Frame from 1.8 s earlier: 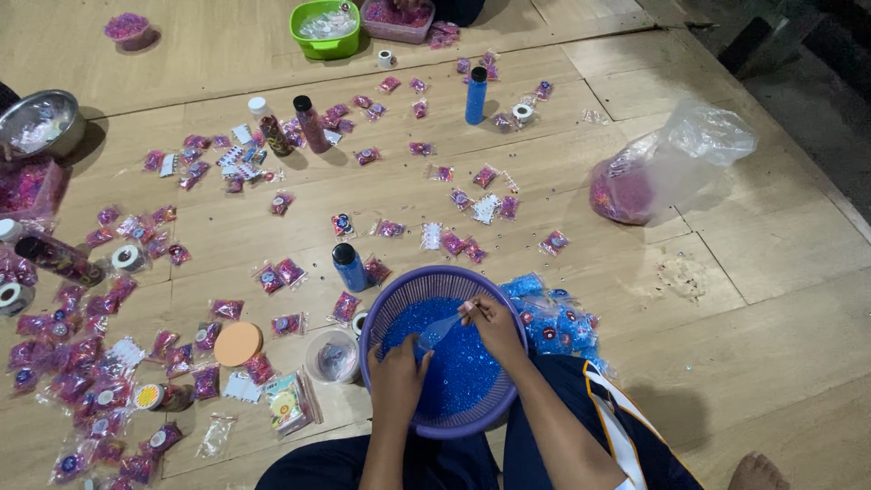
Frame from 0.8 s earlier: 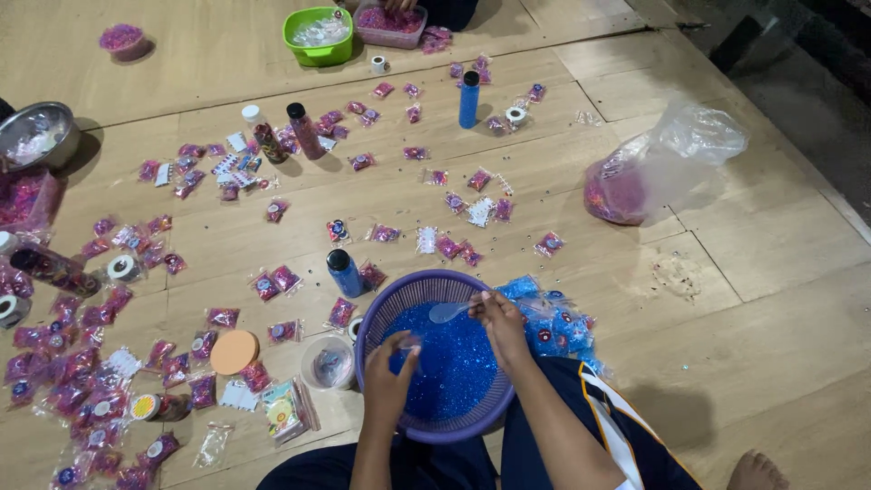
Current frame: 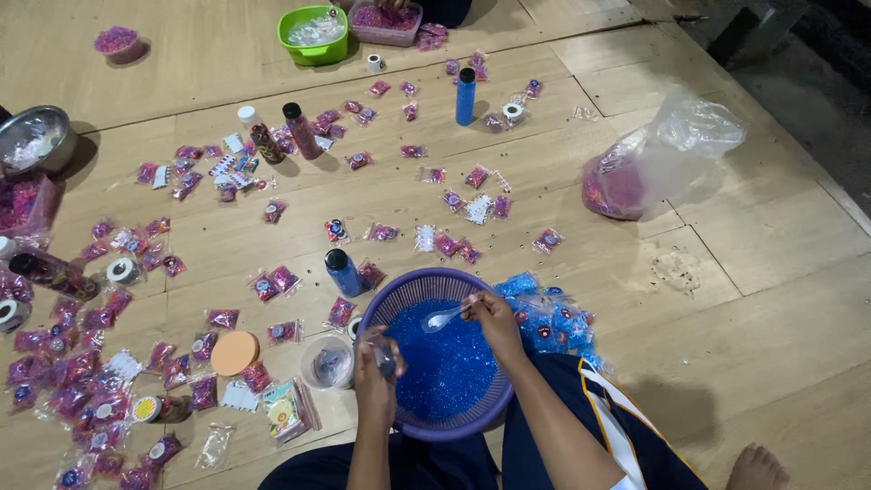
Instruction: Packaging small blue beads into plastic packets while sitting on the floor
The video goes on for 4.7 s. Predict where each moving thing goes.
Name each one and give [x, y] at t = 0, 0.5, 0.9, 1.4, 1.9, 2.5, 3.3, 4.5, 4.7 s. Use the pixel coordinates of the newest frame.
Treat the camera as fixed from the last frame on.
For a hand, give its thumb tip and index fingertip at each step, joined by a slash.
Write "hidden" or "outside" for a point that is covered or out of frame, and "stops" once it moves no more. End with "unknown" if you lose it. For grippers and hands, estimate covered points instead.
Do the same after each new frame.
clear plastic spoon: [448, 316] [448, 320] [443, 335] [474, 312] [461, 355] [451, 370] [469, 332] [466, 333] [453, 355]
small clear plastic packet: [386, 359] [413, 353] [421, 356] [408, 355] [397, 353] [406, 355] [434, 361] [415, 359] [399, 358]
left hand: [362, 343]/[384, 330] [429, 353]/[417, 338] [437, 356]/[425, 338] [393, 340]/[413, 329] [377, 342]/[405, 328] [412, 350]/[406, 334] [448, 367]/[437, 343] [401, 349]/[410, 332] [383, 350]/[400, 331]
right hand: [471, 296]/[461, 303] [475, 296]/[465, 305] [459, 320]/[454, 328] [507, 296]/[495, 303] [465, 335]/[466, 346] [457, 339]/[454, 345] [495, 300]/[486, 311] [485, 308]/[481, 320] [458, 343]/[456, 349]

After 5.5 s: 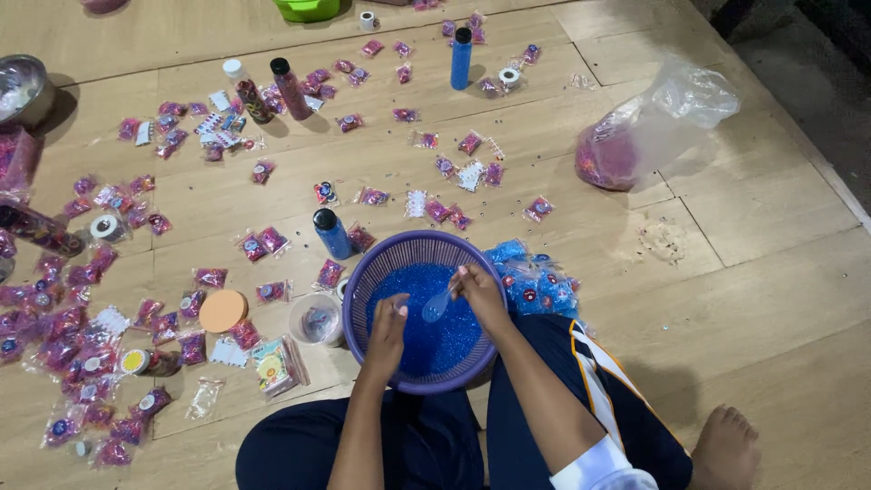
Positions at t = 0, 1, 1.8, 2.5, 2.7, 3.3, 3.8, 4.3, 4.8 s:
clear plastic spoon: [441, 299] [442, 292] [440, 311] [438, 322] [432, 319] [442, 285] [448, 282] stops
small clear plastic packet: [399, 310] [415, 318] [409, 312] stops
left hand: [402, 308]/[409, 295] [432, 324]/[416, 302] [421, 312]/[411, 294] stops
right hand: [461, 267]/[453, 278] [465, 263]/[456, 274] [444, 303]/[444, 304] [440, 302]/[437, 305] [441, 297]/[437, 303] [469, 261]/[459, 266] stops

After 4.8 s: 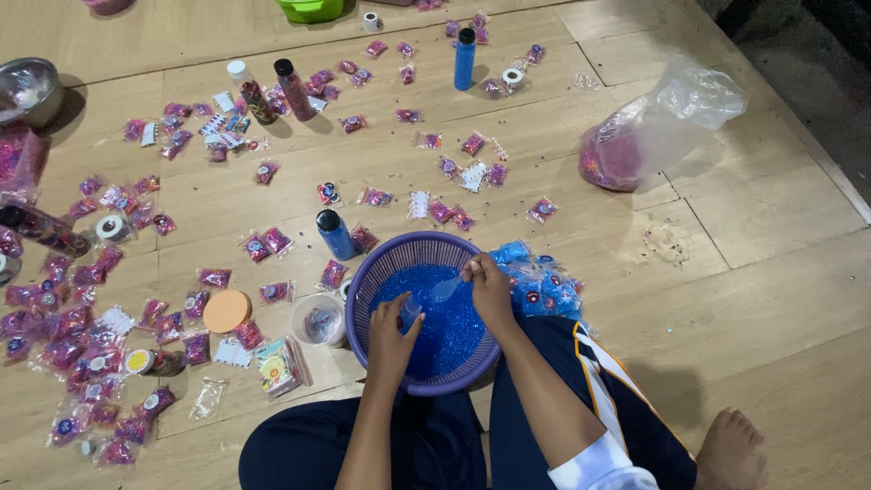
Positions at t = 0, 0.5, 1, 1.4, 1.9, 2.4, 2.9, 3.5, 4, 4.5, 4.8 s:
clear plastic spoon: [452, 286] [449, 289] [445, 309] [451, 293] [439, 292] [429, 302] [457, 280] [443, 316] [440, 312] [451, 285] [451, 285]
left hand: [420, 314]/[408, 294] [421, 315]/[399, 297] [419, 310]/[401, 293] [418, 313]/[398, 295] [429, 319]/[411, 299] [431, 319]/[416, 298] [419, 313]/[407, 292] [391, 301]/[395, 292] [411, 309]/[402, 298] [418, 313]/[404, 303] [431, 317]/[418, 305]
right hand: [474, 261]/[466, 271] [475, 262]/[466, 271] [461, 280]/[454, 290] [475, 265]/[466, 274] [462, 266]/[454, 276] [436, 296]/[432, 297] [484, 264]/[475, 272] [450, 297]/[444, 302] [457, 280]/[450, 286] [485, 262]/[475, 266] [485, 260]/[475, 268]

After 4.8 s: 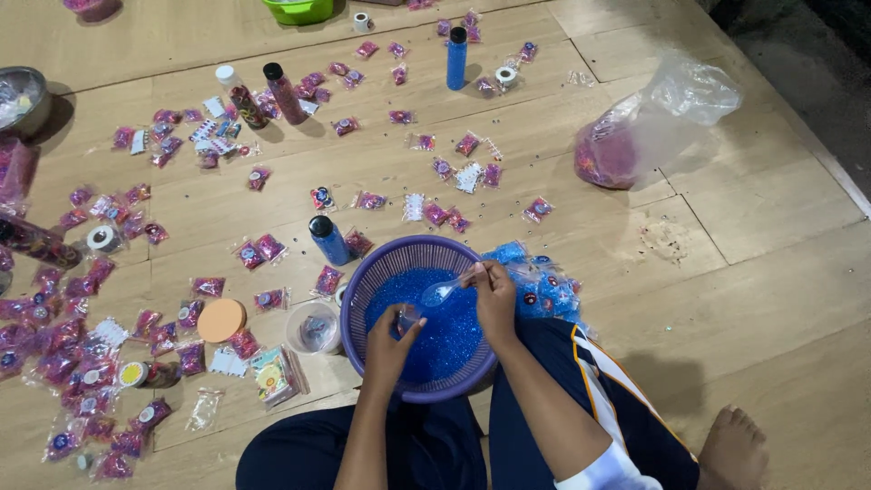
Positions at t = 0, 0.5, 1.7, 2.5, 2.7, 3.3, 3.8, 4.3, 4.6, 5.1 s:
clear plastic spoon: [446, 289] [442, 294] [423, 310] [433, 294] [427, 306] [432, 315] [432, 289] [433, 289] [428, 295] [421, 301]
small clear plastic packet: [407, 320] [412, 319] [397, 313] [397, 314] [398, 313] [397, 316] [390, 313] [399, 316] stops
left hand: [427, 321]/[414, 309] [428, 322]/[412, 308] [410, 313]/[402, 304] [412, 313]/[403, 304] [411, 314]/[403, 306] [412, 314]/[404, 306] [401, 309]/[393, 303] [415, 316]/[400, 305] stops
right hand: [480, 262]/[470, 271] [469, 269]/[464, 279] [427, 307]/[424, 307] [445, 290]/[437, 288] [439, 298]/[433, 300] [444, 294]/[440, 296] [462, 270]/[456, 272] [464, 267]/[456, 273] [456, 273]/[452, 278] [439, 295]/[435, 296]

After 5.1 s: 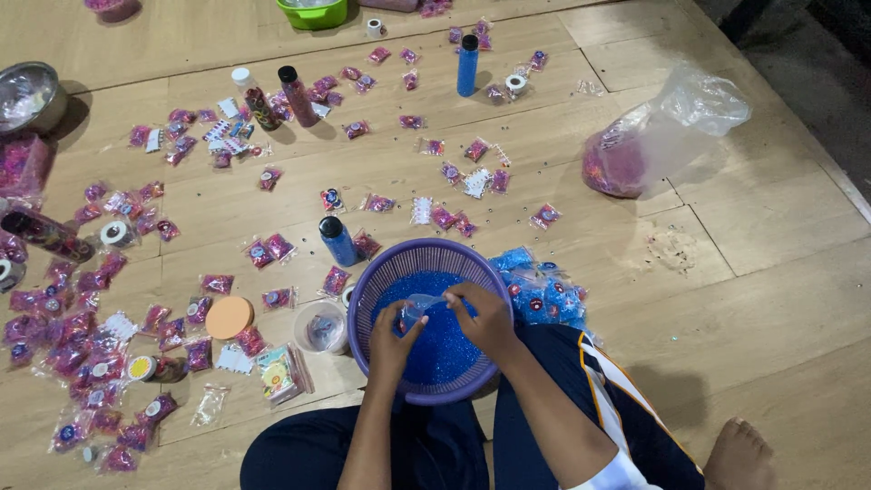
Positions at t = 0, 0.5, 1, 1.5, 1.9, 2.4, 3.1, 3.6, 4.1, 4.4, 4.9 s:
clear plastic spoon: [430, 301] [441, 285] [441, 314] [449, 306] [444, 307] [447, 314] [433, 296] [434, 297] [438, 292] [455, 285] [452, 298]
right hand: [448, 295]/[444, 297] [469, 281]/[462, 289] [445, 303]/[437, 301] [456, 289]/[452, 290] [451, 291]/[449, 292] [457, 297]/[452, 299] [463, 279]/[455, 282] [467, 273]/[459, 276] [460, 290]/[453, 286] [466, 282]/[462, 277] [459, 292]/[457, 288]

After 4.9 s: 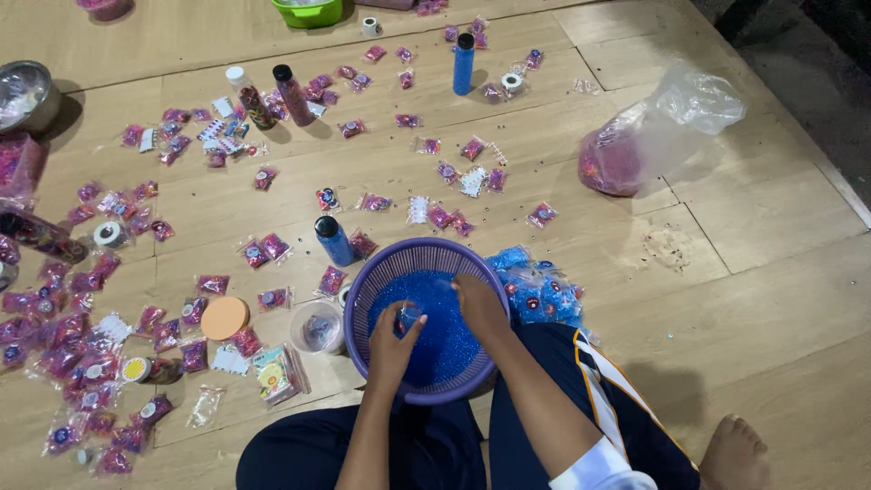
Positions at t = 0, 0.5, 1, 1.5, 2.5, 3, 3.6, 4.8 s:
clear plastic spoon: [449, 295] [449, 298] [443, 298] [445, 301] [434, 317] [429, 295] [451, 285] [432, 321]
left hand: [424, 316]/[411, 306] [421, 316]/[411, 306] [422, 317]/[411, 307] [422, 317]/[410, 306] [410, 314]/[397, 305] [421, 319]/[403, 307] [417, 314]/[398, 304] [412, 313]/[394, 303]
right hand: [456, 289]/[454, 286] [455, 289]/[453, 292] [453, 291]/[449, 295] [456, 294]/[449, 295] [454, 292]/[451, 296] [458, 278]/[452, 282] [461, 288]/[458, 279] [446, 300]/[441, 304]

